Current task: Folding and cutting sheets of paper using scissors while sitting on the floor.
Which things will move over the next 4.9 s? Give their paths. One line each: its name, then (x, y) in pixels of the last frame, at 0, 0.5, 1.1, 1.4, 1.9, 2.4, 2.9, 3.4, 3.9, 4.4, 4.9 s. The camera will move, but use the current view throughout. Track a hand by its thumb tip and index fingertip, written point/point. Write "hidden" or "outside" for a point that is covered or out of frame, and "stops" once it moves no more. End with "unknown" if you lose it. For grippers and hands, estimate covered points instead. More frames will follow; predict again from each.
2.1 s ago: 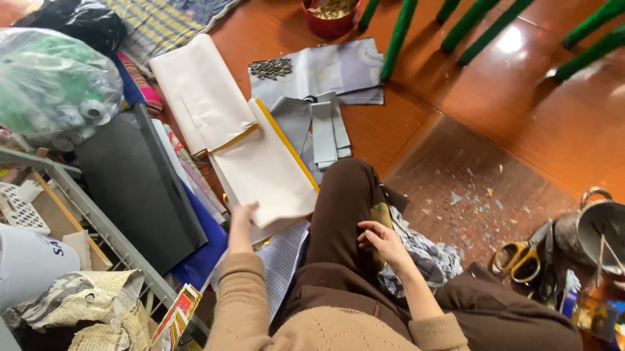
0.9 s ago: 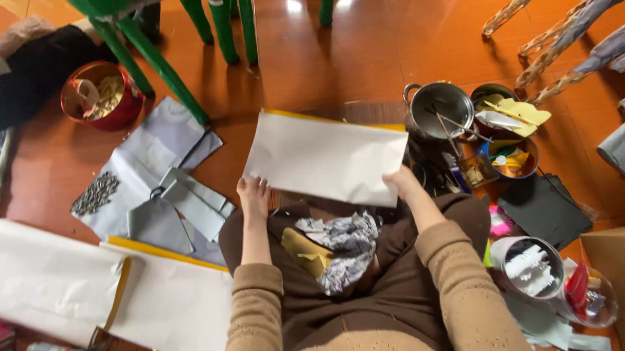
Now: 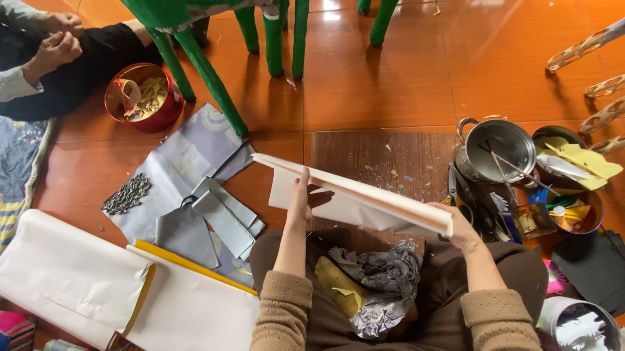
folded white and gold paper sheet: (353, 198) (328, 112) (350, 193) (349, 189) (359, 154) (357, 156) (360, 153) (359, 152) (360, 155) (355, 157) (354, 154)
left hand: (304, 168)/(307, 176) (315, 128)/(314, 127) (326, 210)/(324, 210) (319, 206)/(320, 208) (328, 221)/(329, 227) (362, 239)/(359, 228) (363, 233)/(359, 223) (365, 228)/(358, 221) (362, 230)/(356, 223) (331, 240)/(324, 232) (294, 237)/(286, 230)
right hand: (427, 227)/(426, 204) (446, 188)/(465, 170) (352, 223)/(348, 207) (373, 155)/(368, 148) (359, 181)/(359, 178) (353, 168)/(352, 157) (353, 157)/(355, 157) (352, 155)/(355, 155) (352, 171)/(353, 167) (406, 207)/(410, 196) (407, 194)/(412, 194)

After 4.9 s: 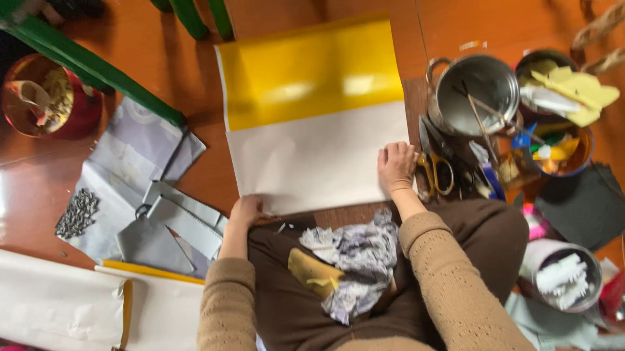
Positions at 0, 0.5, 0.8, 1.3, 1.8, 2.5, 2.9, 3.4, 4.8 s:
folded white and gold paper sheet: (315, 117) (310, 120) (302, 118) (319, 148) (313, 152) (319, 155) (321, 161) (326, 165) (321, 163)
left hand: (269, 219)/(259, 212) (255, 197)/(257, 208) (247, 193)/(248, 201) (262, 181)/(255, 176) (258, 201)/(259, 198) (280, 211)/(265, 204) (277, 211)/(264, 212) (236, 187)/(223, 188) (307, 145)/(296, 121)
right hand: (380, 152)/(386, 151) (378, 57)/(407, 44) (361, 42)/(365, 24) (403, 161)/(400, 153) (377, 176)/(391, 174) (379, 188)/(398, 183) (382, 190)/(393, 185) (405, 182)/(410, 177) (314, 149)/(313, 130)

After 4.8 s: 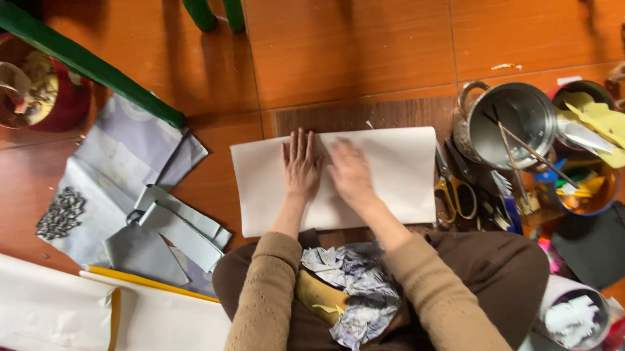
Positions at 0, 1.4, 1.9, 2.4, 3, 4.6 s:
folded white and gold paper sheet: (335, 180) (331, 184) (330, 185) (319, 166) (332, 171) hidden
black-handled pinking shears: (473, 181) (473, 181) (473, 181) (473, 181) hidden (457, 188)
yellow-handled scissors: (451, 190) (451, 190) (451, 190) (456, 187) (512, 232) hidden
right hand: (329, 165)/(331, 145) (391, 174)/(404, 158) (393, 176)/(401, 158) (432, 186)/(431, 185) (500, 237)/(503, 217) (446, 187)/(449, 188)

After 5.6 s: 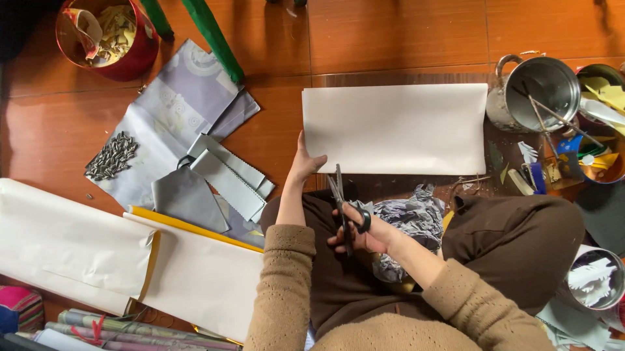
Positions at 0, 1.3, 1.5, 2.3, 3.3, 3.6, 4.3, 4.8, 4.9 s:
black-handled pinking shears: (344, 213) (339, 202) (339, 191) (335, 174) (334, 141) (332, 136) (329, 123) (365, 166) (385, 192)
white paper strip with one zigzag edge: hidden hidden hidden hidden hidden hidden (314, 133) (250, 133) (257, 138)
left hand: (328, 158)/(302, 130) (324, 161)/(301, 134) (329, 162)/(304, 133) (326, 146)/(306, 119) (323, 147)/(305, 121) (325, 145)/(309, 119) (325, 143)/(308, 118) (283, 144)/(259, 129) (306, 153)/(294, 144)
right hand: (344, 205)/(334, 215) (328, 198)/(328, 206) (327, 180)/(327, 194) (322, 175)/(324, 185) (319, 144)/(322, 156) (312, 138)/(322, 151) (313, 129)/(328, 109) (355, 179)/(361, 146) (377, 202)/(379, 174)

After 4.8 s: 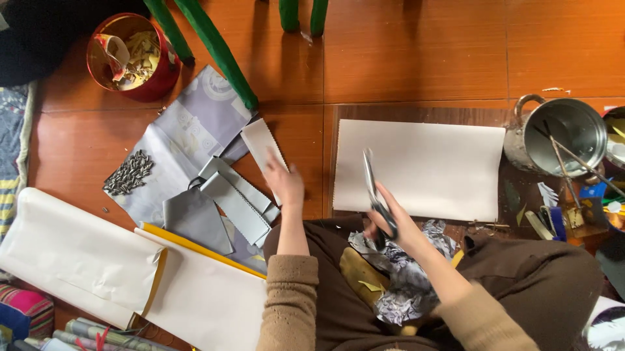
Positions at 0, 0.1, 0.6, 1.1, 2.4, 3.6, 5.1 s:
folded white and gold paper sheet: (418, 170) (418, 170) (423, 173) (426, 172) (421, 167) (423, 173) (422, 155)
black-handled pinking shears: (376, 203) (396, 231) (410, 261) (412, 260) (371, 238) (371, 207) (373, 173)
left hand: (296, 169)/(273, 153) (318, 179)/(307, 169) (335, 195)/(324, 189) (346, 190)/(332, 188) (360, 200)/(343, 179) (359, 188)/(339, 160) (355, 168)/(333, 155)
right hand: (366, 215)/(373, 180) (387, 241)/(390, 210) (412, 250)/(410, 243) (410, 251)/(410, 243) (368, 225)/(369, 222) (355, 207)/(363, 197) (363, 179)/(373, 167)

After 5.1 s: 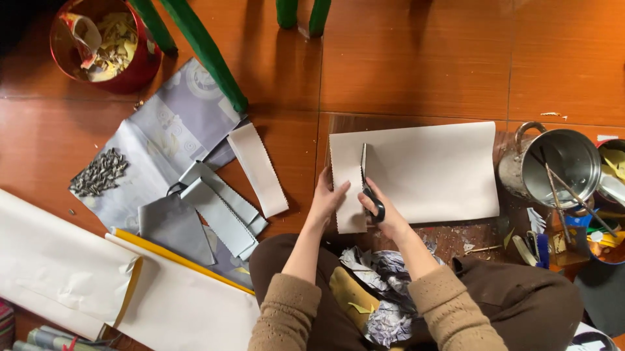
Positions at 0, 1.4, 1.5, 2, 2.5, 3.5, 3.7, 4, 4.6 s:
folded white and gold paper sheet: (420, 174) (411, 189) (414, 188) (419, 191) stops
black-handled pinking shears: (367, 187) (352, 178) (351, 175) (355, 171) (359, 191) (431, 255) (439, 258) (478, 228) (470, 306)
white paper strip with two zigzag edges: (348, 182) (335, 180) (335, 175) (337, 175) (277, 171) (257, 187) stops
left hand: (350, 182)/(327, 164) (343, 178)/(322, 147) (343, 178)/(322, 147) (343, 191)/(329, 155) (287, 176)/(262, 153) (355, 243)/(353, 241) (358, 257)/(355, 259) (363, 270)/(358, 271) (397, 349)/(385, 294)
right hand: (357, 194)/(367, 179) (337, 182)/(351, 164) (334, 183)/(348, 164) (337, 174)/(353, 154) (348, 190)/(364, 163) (415, 221)/(431, 207) (422, 223)/(437, 207) (455, 221)/(474, 199) (391, 272)/(390, 264)

